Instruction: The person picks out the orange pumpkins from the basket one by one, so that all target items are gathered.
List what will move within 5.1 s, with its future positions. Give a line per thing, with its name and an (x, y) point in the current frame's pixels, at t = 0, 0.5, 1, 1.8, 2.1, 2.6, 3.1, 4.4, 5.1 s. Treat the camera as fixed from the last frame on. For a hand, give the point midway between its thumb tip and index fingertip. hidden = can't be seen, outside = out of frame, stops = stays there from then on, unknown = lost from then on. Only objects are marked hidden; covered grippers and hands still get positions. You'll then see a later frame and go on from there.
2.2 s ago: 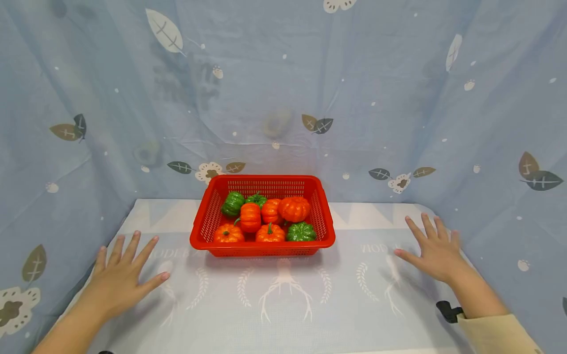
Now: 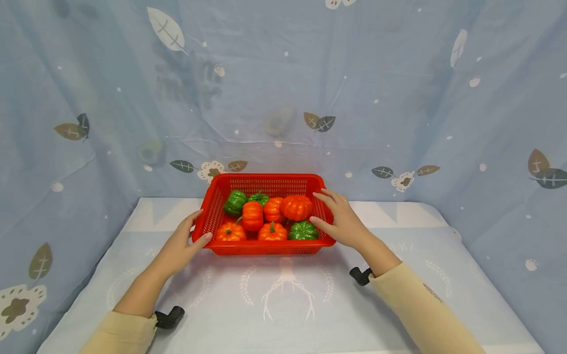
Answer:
small orange pumpkin: (296, 207) (296, 207) (295, 207) (294, 208) (297, 207) (316, 201) (348, 201) (358, 210) (361, 216)
right hand: (310, 207) (294, 202) (287, 201) (284, 203) (288, 202) (307, 197) (342, 195) (356, 204) (362, 211)

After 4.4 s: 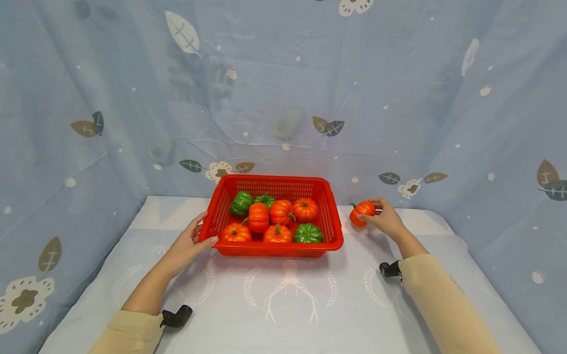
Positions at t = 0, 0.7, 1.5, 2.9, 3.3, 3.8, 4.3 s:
right hand: (362, 209) (367, 216) (365, 211) (367, 209) (366, 215) (356, 210) (313, 209)

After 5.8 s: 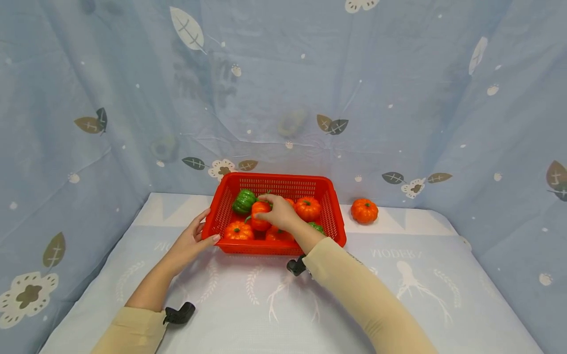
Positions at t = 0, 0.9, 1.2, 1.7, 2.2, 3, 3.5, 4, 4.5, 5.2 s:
small orange pumpkin: (260, 216) (264, 209) (278, 199) (314, 193) (365, 193) (396, 205) (394, 212) stops
right hand: (253, 207) (261, 199) (278, 192) (317, 189) (371, 193) (404, 203) (400, 211) stops

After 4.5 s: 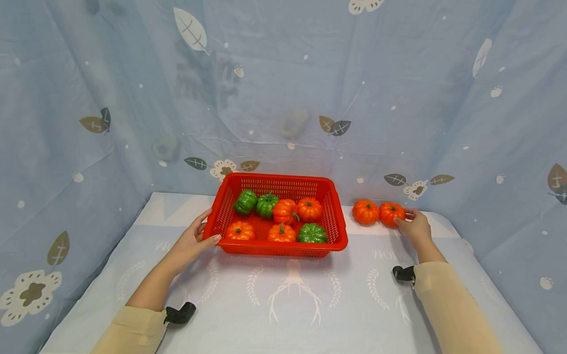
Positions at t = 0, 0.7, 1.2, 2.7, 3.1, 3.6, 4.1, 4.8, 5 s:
right hand: (399, 216) (402, 215) (395, 208) (293, 215) (284, 225) (283, 228) (277, 228) (273, 230) (273, 229)

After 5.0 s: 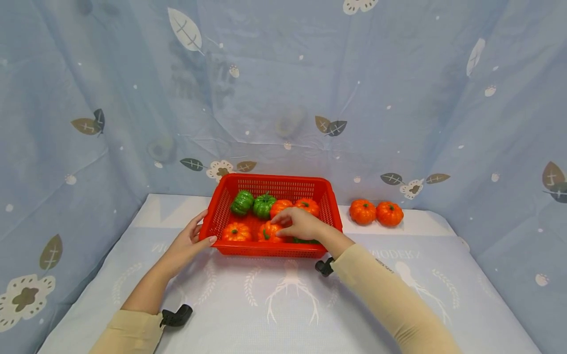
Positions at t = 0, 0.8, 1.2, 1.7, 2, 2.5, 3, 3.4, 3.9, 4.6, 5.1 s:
small orange pumpkin: (272, 233) (296, 216) (329, 206) (380, 204) (400, 205) (416, 207) (420, 216) (416, 218) stops
right hand: (270, 229) (301, 211) (338, 203) (390, 203) (412, 204) (427, 205) (431, 214) (426, 218) (424, 217) (426, 213) (408, 203)

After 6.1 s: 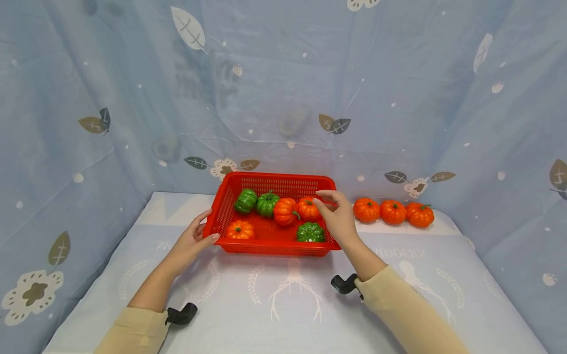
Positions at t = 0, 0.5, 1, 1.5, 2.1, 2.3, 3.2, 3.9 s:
small orange pumpkin: (240, 231) (240, 231) (240, 231) (240, 231) (240, 231) (239, 231) (245, 221) (274, 212)
right hand: (311, 197) (270, 203) (247, 212) (243, 217) (242, 223) (240, 224) (244, 212) (278, 206)

